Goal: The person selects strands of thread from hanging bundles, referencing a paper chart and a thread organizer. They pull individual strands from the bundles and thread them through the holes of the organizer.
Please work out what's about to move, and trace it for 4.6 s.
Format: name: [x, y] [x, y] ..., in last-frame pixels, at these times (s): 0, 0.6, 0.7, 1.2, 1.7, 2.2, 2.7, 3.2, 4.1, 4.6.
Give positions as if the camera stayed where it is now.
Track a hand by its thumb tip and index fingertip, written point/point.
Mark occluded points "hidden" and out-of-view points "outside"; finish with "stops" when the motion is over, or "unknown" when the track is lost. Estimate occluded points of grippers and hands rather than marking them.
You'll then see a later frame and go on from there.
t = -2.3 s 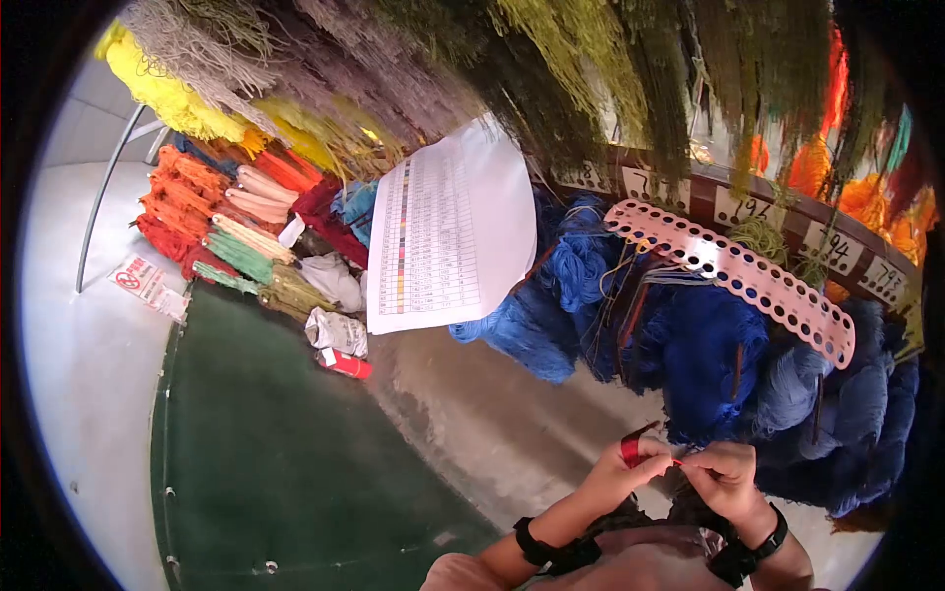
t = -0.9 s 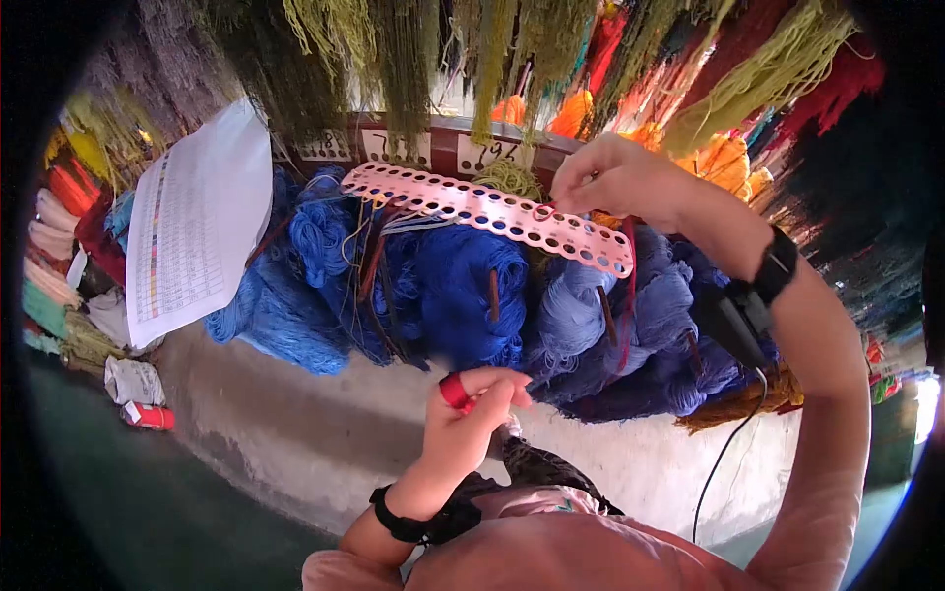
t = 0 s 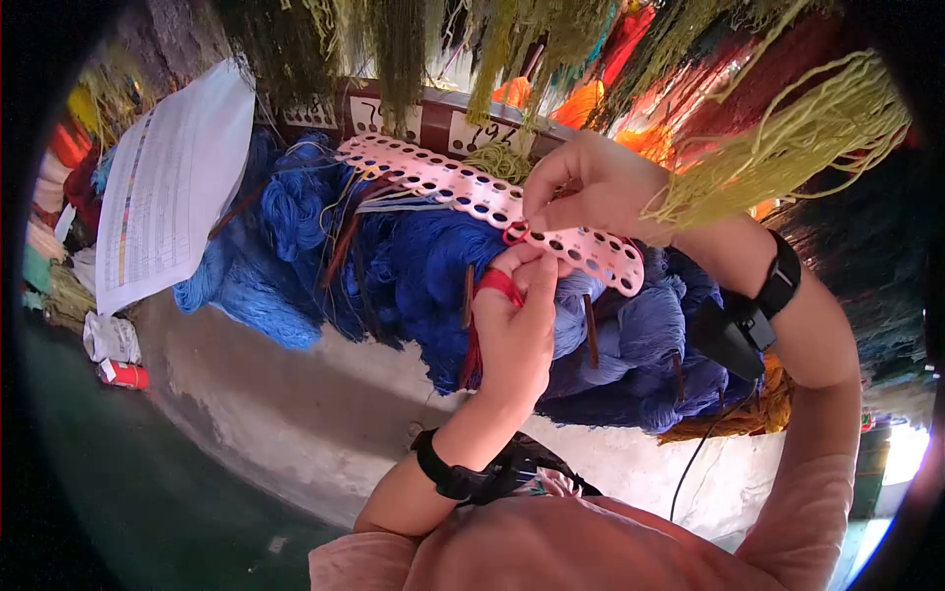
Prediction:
pink thread organizer with holes: [495, 199] [479, 180] [484, 177] [503, 209] [497, 200] [497, 201] [535, 266] [520, 227] stops
small bunch of red threads: [493, 293] [487, 294] [484, 294] [487, 299] [479, 307] [477, 308] [487, 333] [474, 352] [294, 493] [253, 518]
single red thread strand: [517, 232] [567, 235] [582, 226] [533, 215] [539, 216] [537, 215] [536, 272] [519, 278] [484, 282] [484, 282]
left hand: [549, 258]/[552, 257] [544, 201]/[539, 217] [546, 205]/[544, 224] [578, 249]/[575, 253] [515, 244]/[529, 234] [522, 236]/[527, 243] [522, 307]/[545, 259] [533, 316]/[532, 307] [311, 504]/[322, 507] [221, 459]/[221, 455]
right hand: [542, 228]/[546, 227] [596, 228]/[591, 231] [610, 228]/[606, 228] [542, 210]/[548, 210] [544, 210]/[548, 203] [535, 217]/[540, 205] [598, 279]/[607, 275] [584, 304]/[577, 287] [447, 570]/[404, 553] [279, 526]/[286, 510]

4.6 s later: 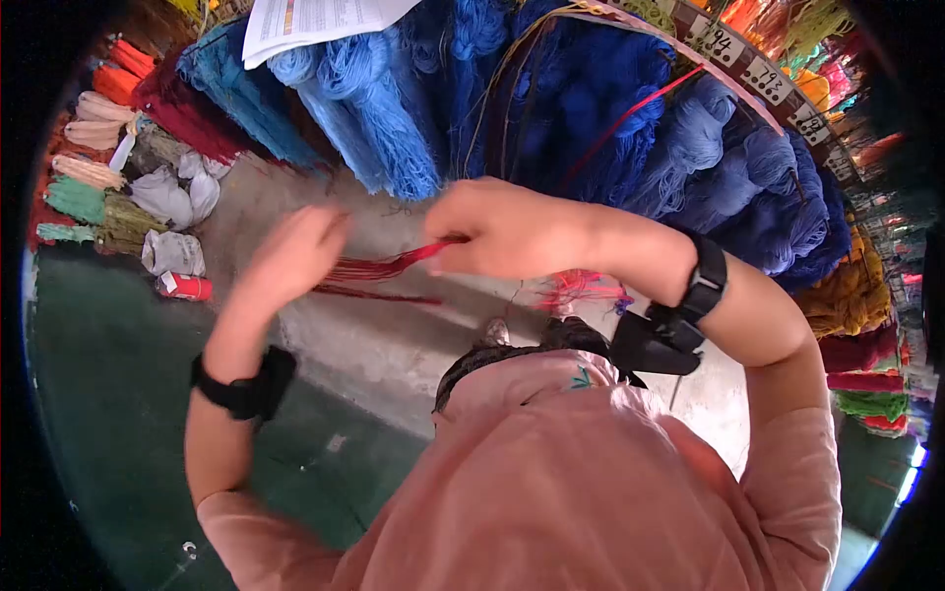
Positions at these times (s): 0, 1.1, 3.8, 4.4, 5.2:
printed paper color chart: [322, 18] [322, 18] [322, 18] [352, 2] [222, 190]
pink thread organizer with holes: [691, 55] [691, 55] [691, 55] [675, 50] outside
small bunch of red threads: [396, 264] [464, 197] hidden hidden hidden
single red thread strand: [628, 115] [628, 115] hidden [662, 147] hidden
left hand: [354, 220]/[346, 230] [356, 97]/[373, 116] [199, 16]/[206, 18] outside [168, 242]/[173, 242]
right hand: [438, 266]/[447, 256] [612, 274]/[603, 272] unknown

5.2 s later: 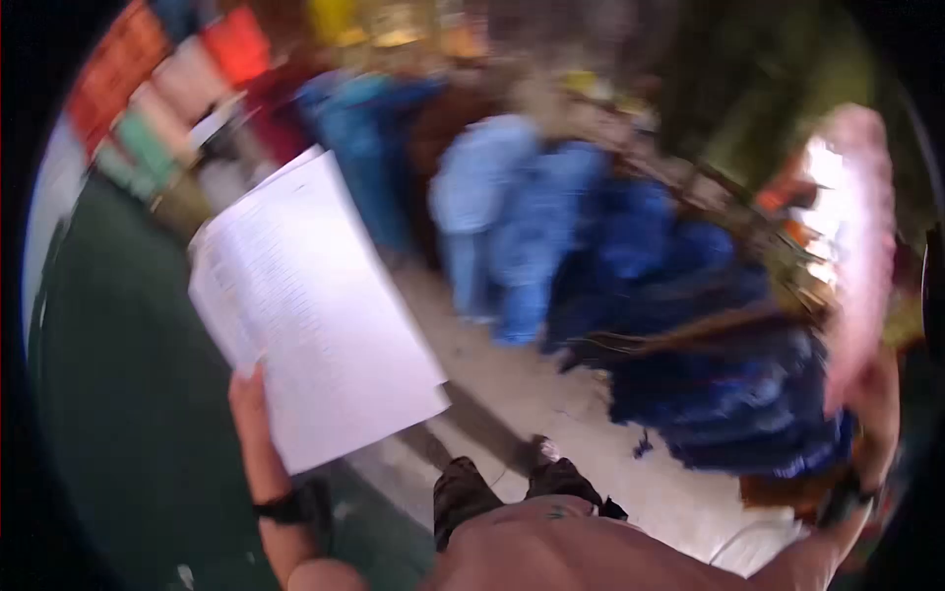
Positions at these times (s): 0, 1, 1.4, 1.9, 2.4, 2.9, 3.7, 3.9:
printed paper color chart: [317, 307] [232, 331] [232, 303] [289, 252] [435, 4] outside [712, 17] [750, 42]
pink thread organizer with holes: [859, 251] [312, 237] [321, 235] [376, 66] outside outside [767, 35] [797, 63]
single red thread strand: hidden [321, 258] [334, 263] hidden hidden hidden [756, 32] [788, 61]
left hand: [260, 365]/[262, 357] [223, 392]/[224, 385] [217, 373]/[219, 362] [254, 346]/[256, 331] [403, 14]/[408, 16] outside outside [743, 17]/[745, 20]
right hand: [836, 391]/[848, 340] [359, 245]/[341, 219] [374, 244]/[348, 221] [419, 263]/[398, 263] outside outside [771, 39]/[769, 44] [801, 69]/[800, 73]

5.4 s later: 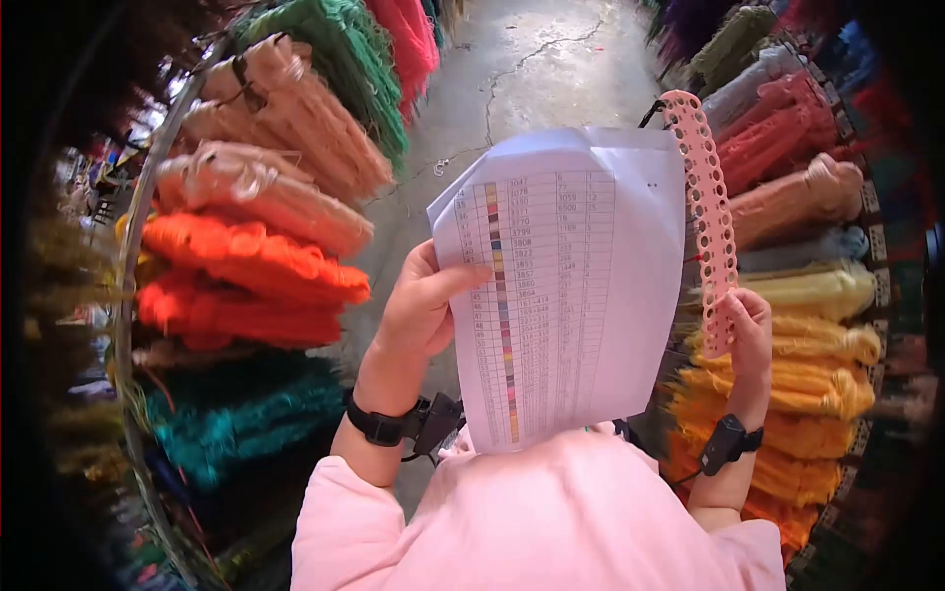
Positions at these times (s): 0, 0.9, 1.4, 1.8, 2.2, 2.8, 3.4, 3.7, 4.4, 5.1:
printed paper color chart: [561, 284] outside outside outside outside outside outside outside outside outside
pink thread organizer with holes: [712, 219] outside outside outside outside outside outside outside outside hidden
left hand: [606, 216]/[614, 192] outside outside outside outside outside outside outside outside outside
right hand: [776, 269]/[768, 278] outside outside outside outside outside outside outside outside outside

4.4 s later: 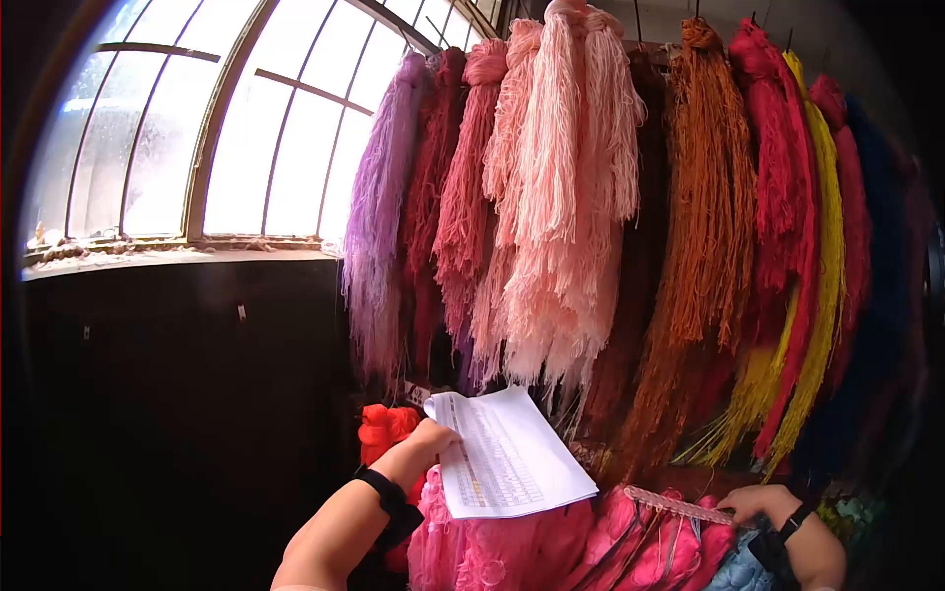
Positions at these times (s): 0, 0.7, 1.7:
printed paper color chart: [505, 454] [528, 462] [528, 462]
left hand: [460, 440]/[460, 439] [403, 188]/[405, 187] [417, 163]/[420, 161]
right hand: [728, 530]/[714, 513] [380, 125]/[374, 130] [433, 137]/[435, 136]

